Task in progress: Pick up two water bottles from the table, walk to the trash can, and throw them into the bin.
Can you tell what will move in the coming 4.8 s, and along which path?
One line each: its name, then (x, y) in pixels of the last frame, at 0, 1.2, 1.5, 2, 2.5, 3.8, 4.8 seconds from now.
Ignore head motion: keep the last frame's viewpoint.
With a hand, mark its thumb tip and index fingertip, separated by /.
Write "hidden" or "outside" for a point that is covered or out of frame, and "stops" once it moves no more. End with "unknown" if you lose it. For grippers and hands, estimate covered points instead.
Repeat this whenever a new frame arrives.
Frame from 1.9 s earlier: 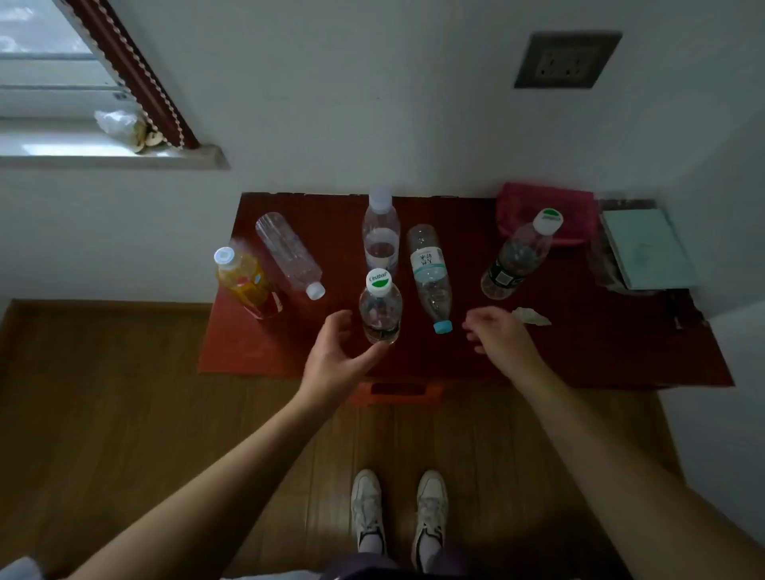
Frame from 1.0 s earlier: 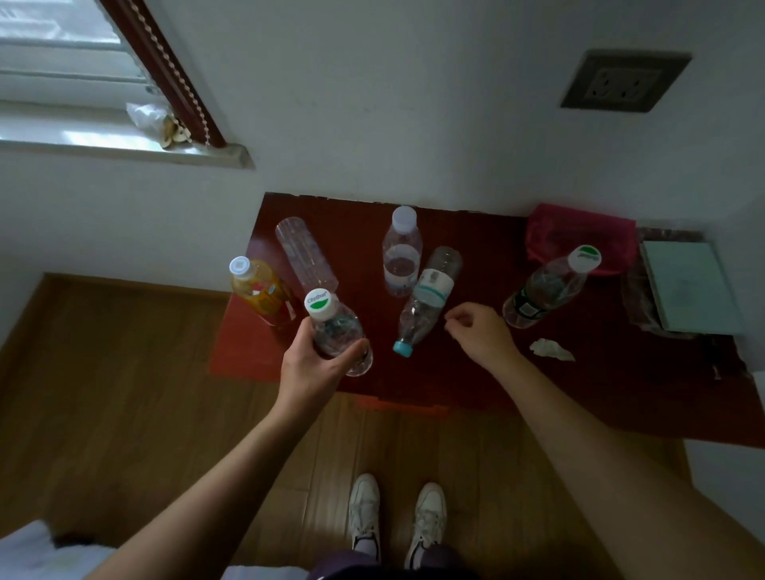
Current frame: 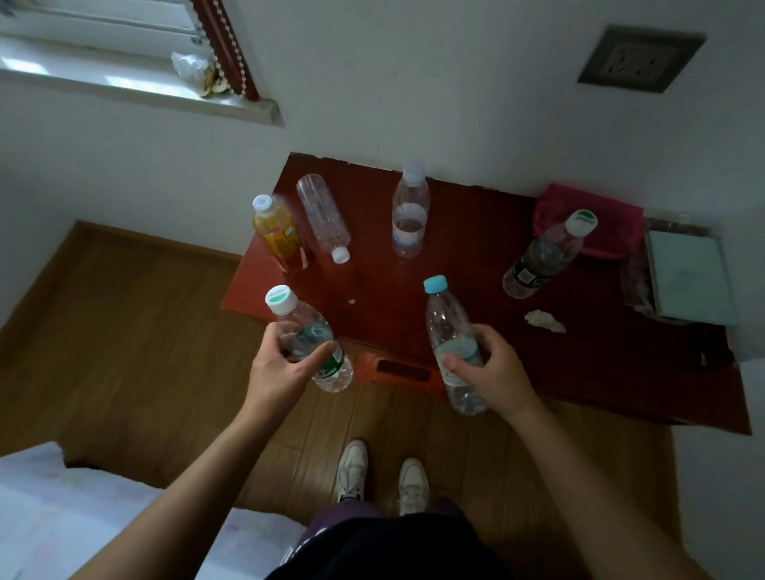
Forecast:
clear bottle with green label and white-green cap: (310, 340) outside outside outside outside outside outside
clear bottle with light blue cap and label: (455, 347) (170, 370) (125, 311) outside outside outside hidden
left hand: (330, 345)/(306, 326) outside outside outside outside outside outside
right hand: (442, 359)/(456, 332) (154, 392)/(166, 355) (109, 325)/(124, 297) outside outside outside unknown

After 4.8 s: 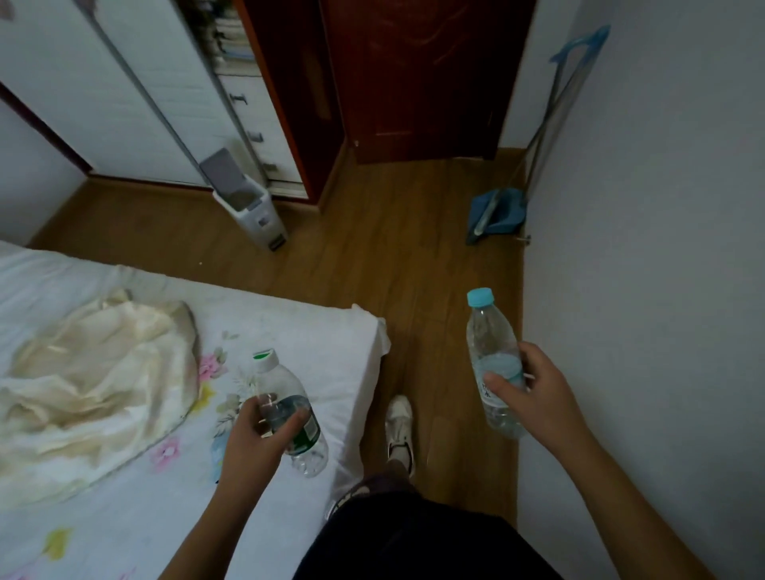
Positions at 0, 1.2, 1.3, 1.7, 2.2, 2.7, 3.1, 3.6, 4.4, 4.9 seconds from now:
clear bottle with green label and white-green cap: (289, 414) (295, 167) (283, 173) (238, 127) (200, 87) (167, 106) (189, 155) (226, 190) (236, 194) (236, 194)
clear bottle with light blue cap and label: (496, 365) (386, 73) (363, 69) (315, 60) (274, 47) (188, 62) (207, 131) (234, 171) stops
left hand: (304, 413)/(285, 405) (305, 159)/(289, 170) (293, 167)/(280, 177) (245, 116)/(233, 133) (206, 76)/(196, 93) (177, 100)/(163, 108) (199, 153)/(186, 154) (232, 186)/(222, 190) (233, 198)/(235, 206) (191, 168)/(193, 172)
right hand: (484, 377)/(499, 347) (387, 99)/(389, 97) (365, 94)/(367, 92) (320, 83)/(324, 81) (279, 68)/(285, 71) (198, 81)/(200, 86) (219, 146)/(221, 146) (243, 188)/(245, 181) (257, 187)/(259, 188) (245, 129)/(244, 131)

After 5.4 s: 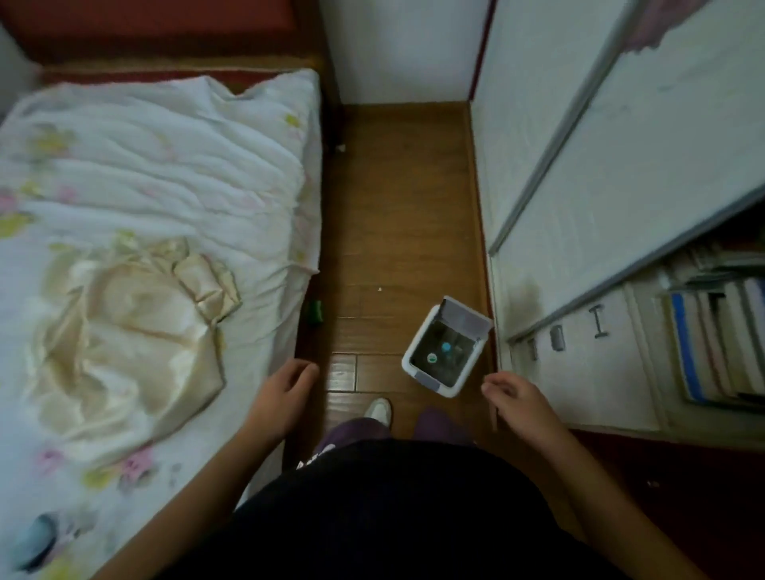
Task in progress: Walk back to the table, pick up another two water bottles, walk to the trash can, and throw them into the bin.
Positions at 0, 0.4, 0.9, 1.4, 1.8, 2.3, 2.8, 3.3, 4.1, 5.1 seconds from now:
left hand: (316, 366)/(322, 374) outside outside outside outside outside outside outside outside outside
right hand: (480, 382)/(479, 377) (381, 424)/(378, 419) outside outside outside outside outside outside outside outside

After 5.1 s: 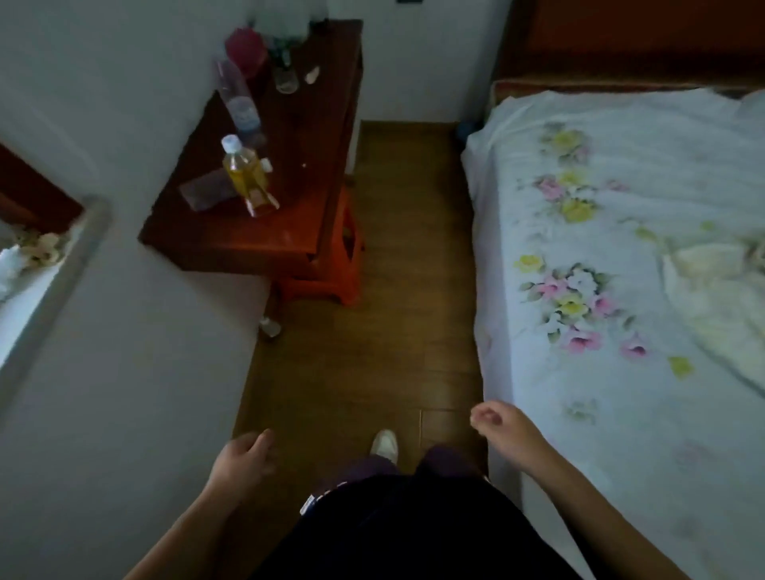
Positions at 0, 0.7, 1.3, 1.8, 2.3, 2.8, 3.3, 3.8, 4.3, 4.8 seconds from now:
clear bottle with white cap and pale label: (238, 96) (238, 96) (238, 96) (238, 96) (238, 96) (238, 96) (239, 97) (247, 59) (343, 98) (487, 142)
clear bottle with green label and white-green cap: (282, 66) (282, 66) (282, 66) (282, 66) (282, 66) (282, 66) (276, 57) (286, 48) (298, 80) (363, 124)
left hand: (269, 436)/(274, 453) (364, 239)/(365, 253) (367, 178)/(372, 186) (365, 104)/(371, 114) (328, 120)/(341, 128) (299, 112)/(301, 127) (256, 85)/(221, 108) (260, 51)/(242, 55) (338, 85)/(335, 107) (475, 136)/(487, 152)
right hand: (468, 418)/(466, 420) (513, 274)/(512, 280) (482, 146)/(481, 147) (471, 110)/(471, 116) (373, 66)/(373, 71) (297, 35)/(290, 33) (274, 37)/(266, 30) (285, 24)/(274, 17) (306, 43)/(283, 49) (381, 79)/(360, 101)

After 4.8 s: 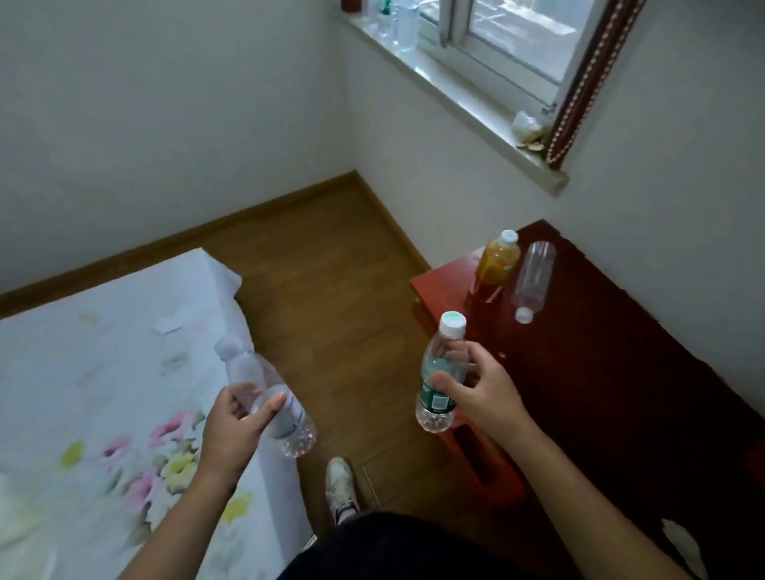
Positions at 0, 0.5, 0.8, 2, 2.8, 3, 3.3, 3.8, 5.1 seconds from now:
clear bottle with white cap and pale label: (268, 398) (215, 379) (225, 303) (142, 165) (79, 134) (66, 160) (40, 183) outside outside
clear bottle with green label and white-green cap: (442, 373) (377, 350) (371, 304) (248, 124) (139, 88) (93, 97) (55, 114) (13, 129) outside
left hand: (283, 395)/(264, 388) (225, 374)/(206, 368) (232, 295)/(215, 289) (148, 151)/(134, 157) (82, 115)/(74, 131) (68, 142)/(54, 154) (37, 164)/(27, 176) outside outside
right hand: (431, 376)/(442, 350) (361, 350)/(377, 330) (355, 300)/(371, 287) (236, 119)/(246, 116) (129, 82)/(130, 82) (84, 90)/(80, 92) (45, 108)/(41, 111) (1, 126)/(1, 128) outside

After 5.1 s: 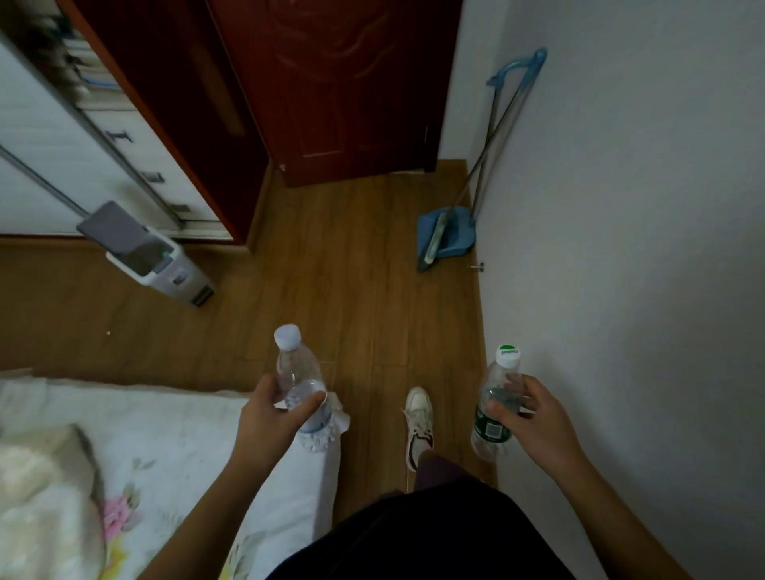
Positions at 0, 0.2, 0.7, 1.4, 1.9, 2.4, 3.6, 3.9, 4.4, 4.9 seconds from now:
clear bottle with white cap and pale label: (304, 389) (296, 342) (228, 301) (127, 192) (44, 214) outside (118, 251) (125, 254) (131, 258) (131, 258)
clear bottle with green label and white-green cap: (497, 404) (465, 310) (347, 199) (266, 143) (115, 126) (55, 153) (142, 231) (144, 235) stops
left hand: (320, 394)/(298, 383) (313, 334)/(293, 331) (236, 278)/(217, 287) (131, 169)/(119, 180) (44, 190)/(31, 203) outside (117, 239)/(106, 246) (127, 246)/(108, 248) (111, 268)/(116, 274) (43, 237)/(52, 241)
right hand: (483, 406)/(499, 379) (454, 305)/(466, 291) (334, 196)/(342, 184) (251, 141)/(260, 135) (99, 122)/(99, 118) (37, 152)/(41, 146) (136, 234)/(140, 225) (140, 241)/(140, 229) (156, 239)/(161, 241) (125, 183)/(128, 187)

